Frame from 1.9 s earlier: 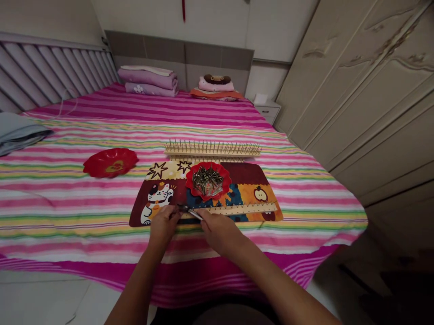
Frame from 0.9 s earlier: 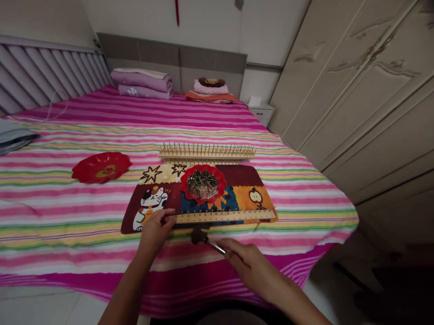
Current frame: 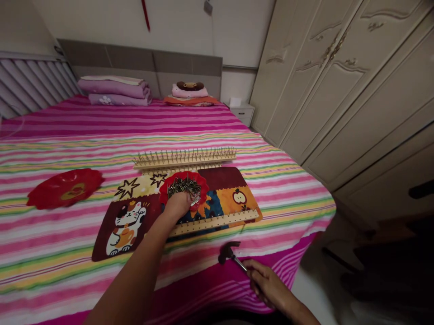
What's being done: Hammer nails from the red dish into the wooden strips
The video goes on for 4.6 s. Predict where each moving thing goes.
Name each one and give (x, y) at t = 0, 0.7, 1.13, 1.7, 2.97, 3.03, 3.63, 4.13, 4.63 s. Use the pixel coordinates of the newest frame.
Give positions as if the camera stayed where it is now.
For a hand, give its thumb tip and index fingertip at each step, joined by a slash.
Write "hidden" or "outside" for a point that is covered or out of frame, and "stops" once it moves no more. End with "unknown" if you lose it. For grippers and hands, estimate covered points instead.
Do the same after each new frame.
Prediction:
claw hammer: (237, 261) (236, 261) (237, 261) (235, 265) hidden hidden (210, 315) (221, 300) (241, 273)
wooden strip with holes: (206, 223) (206, 223) (206, 223) (206, 223) (194, 226) (186, 225) (161, 228) stops
metal nail: hidden (178, 199) (144, 230) (146, 233) hidden hidden hidden hidden hidden
left hand: (189, 200)/(189, 204) (178, 200)/(177, 202) (145, 228)/(141, 228) (147, 233)/(145, 233) (141, 238)/(145, 230) (133, 238)/(136, 230) (97, 261)/(89, 270) (150, 286)/(152, 284) (163, 288)/(167, 283)

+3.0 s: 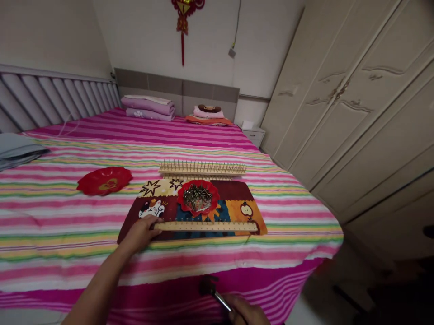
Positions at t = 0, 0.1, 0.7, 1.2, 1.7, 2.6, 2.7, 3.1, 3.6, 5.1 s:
claw hammer: hidden hidden (214, 306) (224, 295) (245, 275) (246, 268) (249, 266) (258, 258) stops
wooden strip with holes: (205, 227) (198, 225) (177, 223) stops
left hand: (160, 229)/(162, 224) (153, 228)/(155, 223) (121, 243)/(114, 250) (163, 272)/(164, 272) (172, 279)/(175, 275) (170, 288)/(174, 284) (171, 288)/(175, 284) (181, 266)/(181, 260) (203, 206)/(203, 207) (229, 220)/(230, 220)

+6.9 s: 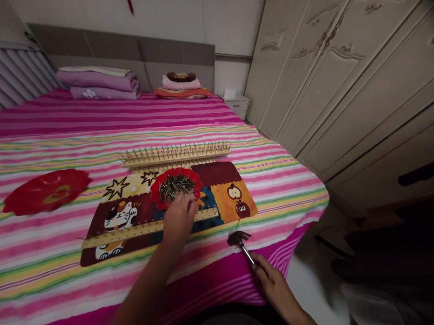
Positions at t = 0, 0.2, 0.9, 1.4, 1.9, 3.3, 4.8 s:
claw hammer: (245, 251) (244, 251) (245, 249) (245, 250) (244, 249) (225, 223) (240, 251)
metal nail: hidden hidden (192, 196) (204, 215) (203, 216) (207, 213) hidden
left hand: (194, 203)/(196, 202) (181, 199)/(183, 202) (193, 203)/(191, 200) (204, 220)/(202, 217) (207, 219)/(203, 219) (208, 216)/(211, 217) (196, 219)/(192, 217)
right hand: (254, 263)/(246, 254) (251, 262)/(245, 254) (251, 261)/(245, 254) (251, 260)/(244, 254) (251, 260)/(244, 255) (235, 234)/(226, 222) (247, 262)/(241, 258)

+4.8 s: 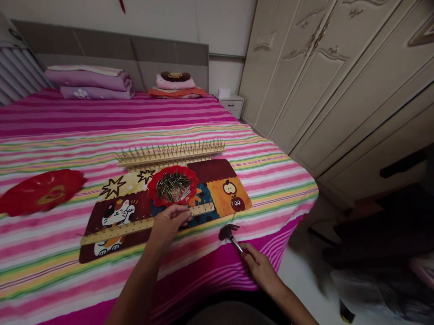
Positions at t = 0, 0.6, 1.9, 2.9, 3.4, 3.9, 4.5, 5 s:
claw hammer: (235, 243) (235, 243) (235, 242) (235, 243) (235, 244) (227, 228) (225, 230) (234, 246)
metal nail: (189, 209) (196, 208) (192, 214) (196, 209) (197, 209) (198, 208) (198, 209) hidden
left hand: (192, 212)/(189, 211) (198, 209)/(196, 209) (192, 218)/(189, 216) (198, 212)/(195, 211) (197, 211)/(197, 209) (199, 212)/(201, 211) (198, 212)/(201, 212) (177, 194)/(179, 194)
right hand: (242, 252)/(236, 249) (242, 252)/(236, 250) (241, 251)/(235, 248) (242, 253)/(235, 250) (242, 253)/(235, 250) (236, 240)/(228, 230) (235, 244)/(226, 234) (241, 255)/(235, 251)

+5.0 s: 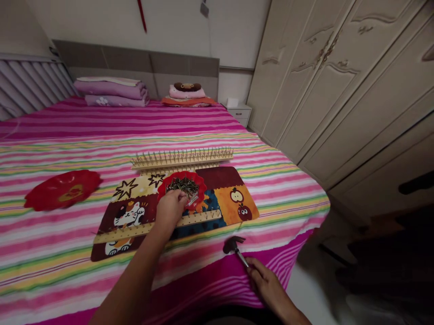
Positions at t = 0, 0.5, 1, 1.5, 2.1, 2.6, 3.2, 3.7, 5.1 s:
claw hammer: (241, 256) (239, 255) (239, 255) (239, 255) (239, 255) (240, 256) (217, 218) (236, 254) (237, 258)
metal nail: hidden hidden (188, 197) (196, 201) (198, 214) (199, 213) (200, 215) hidden hidden
left hand: (186, 198)/(187, 199) (189, 200)/(191, 203) (187, 198)/(185, 199) (199, 207)/(194, 206) (199, 215)/(198, 213) (200, 217)/(200, 216) (199, 220)/(201, 219) (192, 217)/(194, 214) (178, 196)/(177, 199)
right hand: (248, 266)/(241, 262) (246, 265)/(240, 263) (245, 264)/(239, 262) (246, 264)/(240, 262) (247, 265)/(240, 263) (246, 267)/(239, 264) (226, 231)/(218, 220) (245, 264)/(236, 258) (244, 267)/(237, 262)

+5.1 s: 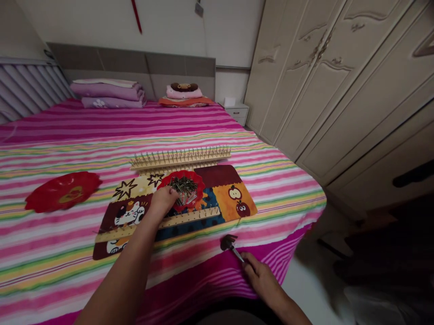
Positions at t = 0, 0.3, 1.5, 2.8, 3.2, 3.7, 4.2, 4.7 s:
claw hammer: (237, 254) (236, 254) (235, 255) (217, 236) (238, 252) stops
left hand: (177, 194)/(177, 197) (181, 198)/(180, 199) (193, 216)/(191, 216) (193, 219)/(197, 219) (178, 202)/(181, 200) (176, 194)/(179, 196) (182, 211)/(179, 210) (187, 217)/(186, 216)
right hand: (243, 261)/(236, 258) (243, 263)/(237, 259) (243, 266)/(236, 259) (227, 248)/(219, 240) (245, 261)/(238, 257) stops

